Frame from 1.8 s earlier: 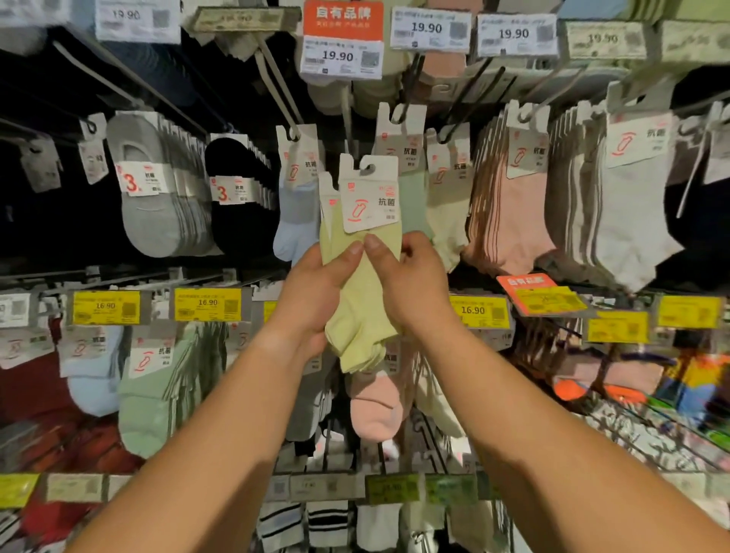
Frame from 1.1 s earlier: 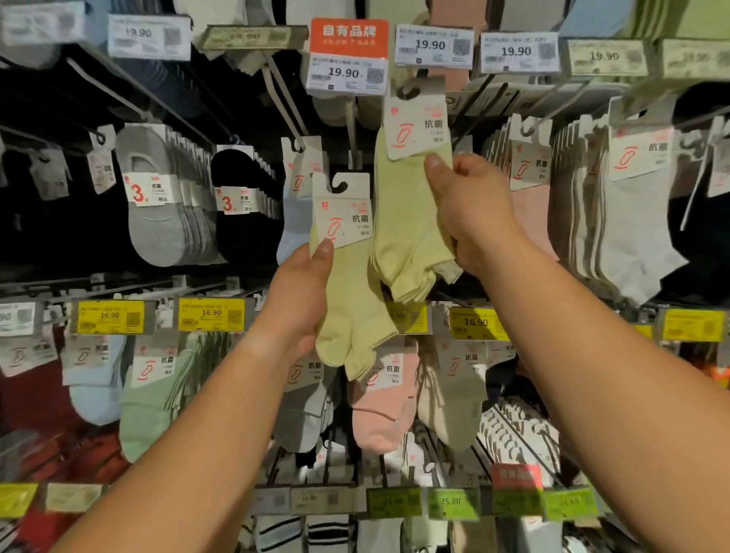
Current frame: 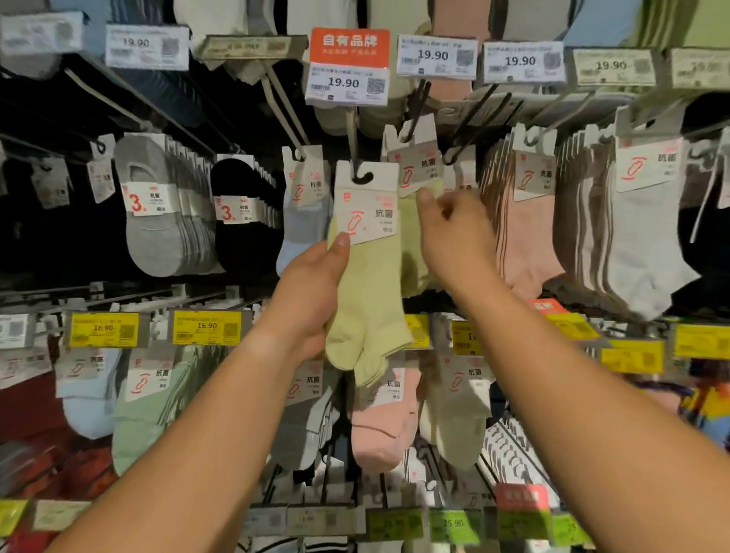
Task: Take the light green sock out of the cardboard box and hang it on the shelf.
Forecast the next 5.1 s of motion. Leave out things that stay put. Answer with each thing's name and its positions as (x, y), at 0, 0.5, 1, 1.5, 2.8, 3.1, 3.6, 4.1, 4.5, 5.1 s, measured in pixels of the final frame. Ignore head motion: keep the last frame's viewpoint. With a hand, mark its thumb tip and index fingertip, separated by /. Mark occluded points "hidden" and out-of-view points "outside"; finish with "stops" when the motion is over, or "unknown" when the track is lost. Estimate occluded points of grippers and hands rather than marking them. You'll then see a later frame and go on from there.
yellow-green sock pair: (367, 274) (422, 208) (407, 214) stops
left hand: (345, 239)/(364, 244) (405, 153)/(409, 180) (398, 172)/(388, 202) (392, 249)/(361, 236) unknown
right hand: (425, 185)/(436, 199) (441, 144)/(429, 164) (420, 161)/(426, 185) (418, 242)/(453, 243) unknown

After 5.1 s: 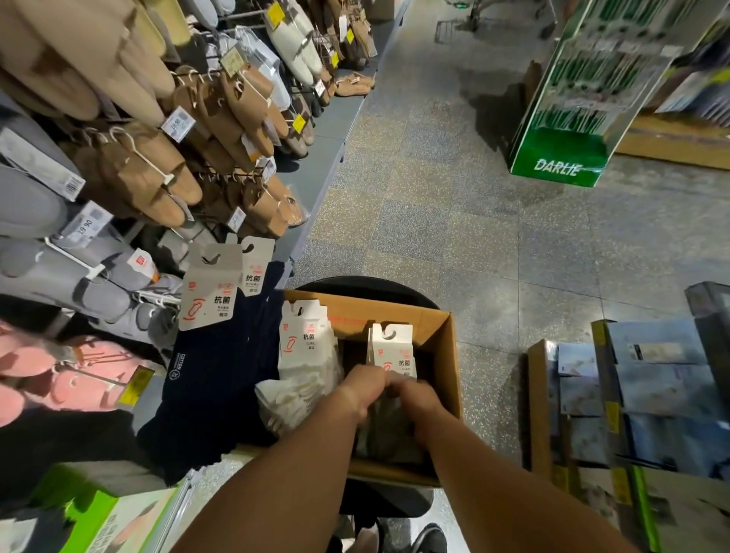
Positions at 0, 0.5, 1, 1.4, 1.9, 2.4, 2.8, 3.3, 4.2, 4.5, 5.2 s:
light green sock pair: (391, 382) (392, 387) (393, 387) (341, 390) hidden hidden hidden hidden hidden hidden hidden
left hand: (402, 379)/(392, 374) (404, 373)/(388, 364) (387, 358)/(403, 346) (323, 337)/(288, 290) unknown
right hand: (383, 382)/(392, 383) (389, 386)/(395, 381) (387, 356)/(384, 369) (316, 352)/(317, 303) unknown

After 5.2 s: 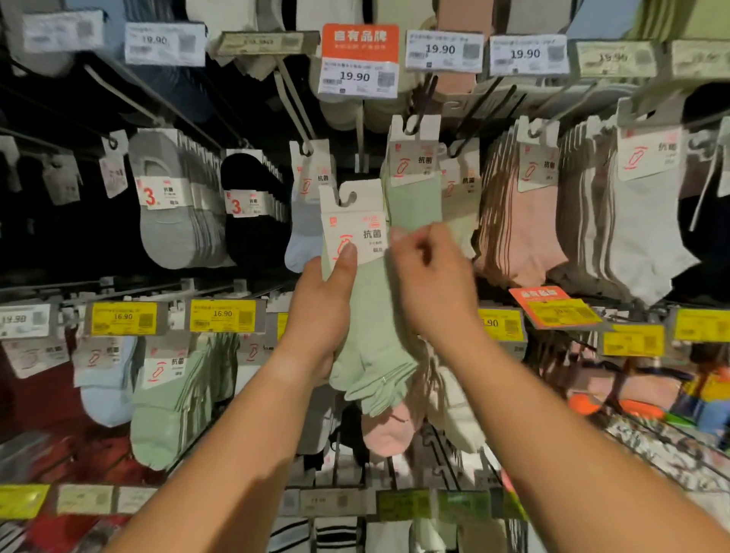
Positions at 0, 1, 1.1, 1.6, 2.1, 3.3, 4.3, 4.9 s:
light green sock pair: (368, 299) (431, 221) (433, 198) (419, 200) (421, 178) hidden hidden hidden
light green sock pair: hidden (367, 293) (367, 290) (366, 291) (383, 293) (420, 203) hidden hidden
light green sock pair: hidden hidden hidden hidden (348, 236) (375, 272) (431, 194) (418, 208)
left hand: (350, 242)/(359, 242) (341, 237)/(355, 238) (340, 235)/(355, 238) (340, 236)/(357, 239) (369, 232)/(371, 227) (351, 217)/(362, 219) (416, 112)/(420, 135) (415, 246)/(401, 234)
right hand: (392, 225)/(407, 244) (446, 174)/(442, 171) (448, 141)/(446, 139) (425, 150)/(439, 148) (381, 229)/(393, 239) (432, 144)/(449, 154) (449, 113)/(433, 139) (425, 220)/(444, 227)

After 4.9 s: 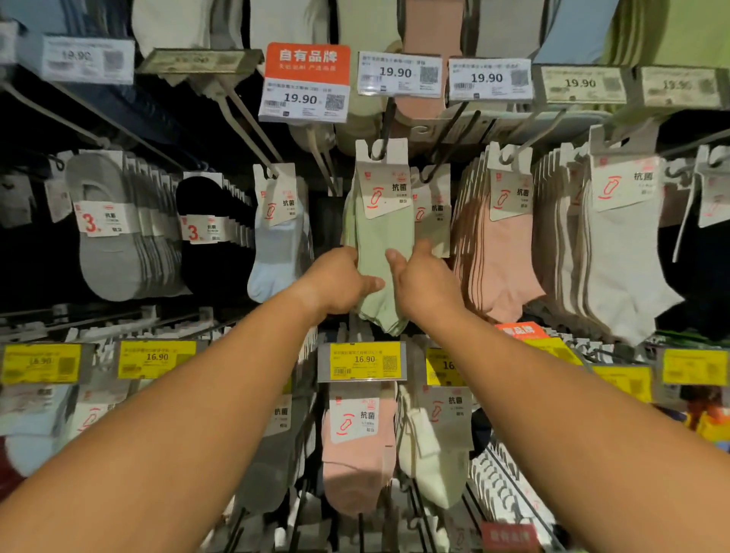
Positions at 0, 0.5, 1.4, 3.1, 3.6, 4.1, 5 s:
left hand: (381, 278)/(368, 264) (399, 270)/(376, 253) unknown
right hand: (392, 250)/(414, 257) (405, 285)/(442, 279) unknown

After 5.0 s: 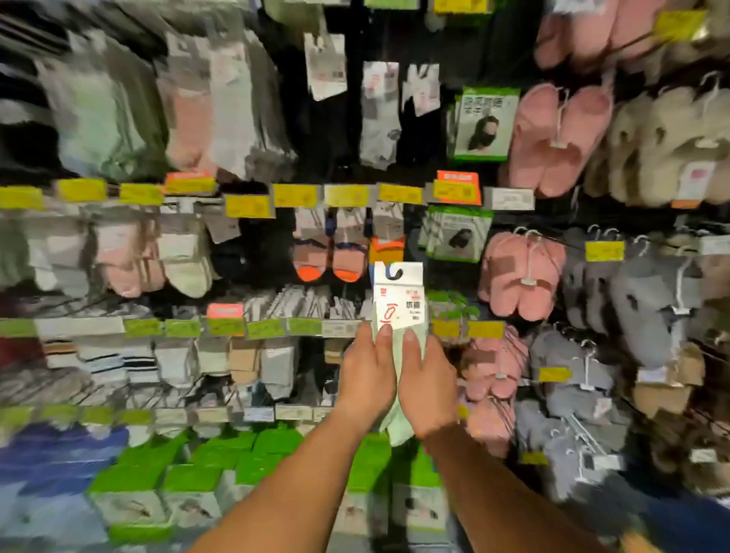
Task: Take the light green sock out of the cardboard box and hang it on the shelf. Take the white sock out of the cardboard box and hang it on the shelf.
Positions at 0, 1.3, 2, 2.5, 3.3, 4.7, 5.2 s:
light green sock pair: (399, 351) (53, 96) (106, 113) (113, 112) (111, 108) hidden hidden
left hand: (376, 325)/(375, 332) (20, 54)/(43, 71) (78, 77)/(89, 95) (93, 98)/(122, 117) (97, 113)/(127, 124) outside outside
right hand: (404, 332)/(404, 340) (39, 54)/(68, 91) (95, 77)/(131, 99) (96, 94)/(146, 116) (105, 121)/(149, 133) outside outside

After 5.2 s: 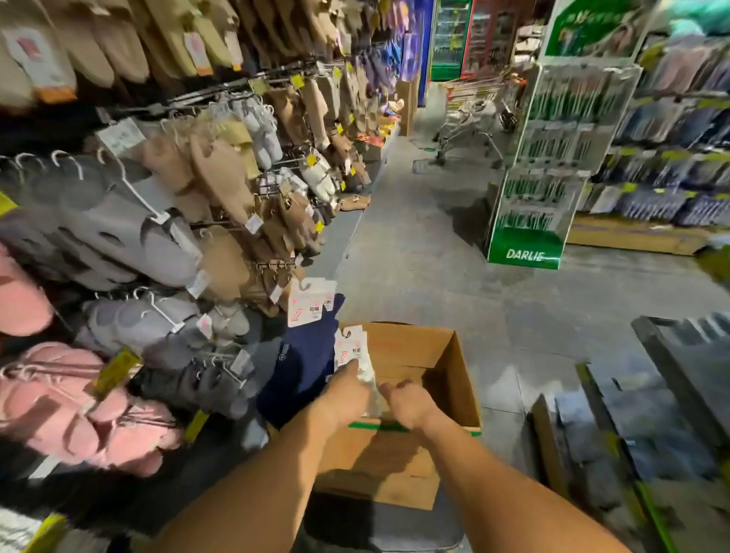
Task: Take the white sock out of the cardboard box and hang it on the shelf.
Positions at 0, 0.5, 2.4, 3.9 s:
left hand: (362, 383)/(352, 361) (368, 383)/(359, 379) (370, 389)/(367, 379) unknown
right hand: (384, 387)/(386, 395) (357, 369)/(357, 376) (363, 377)/(355, 374) unknown

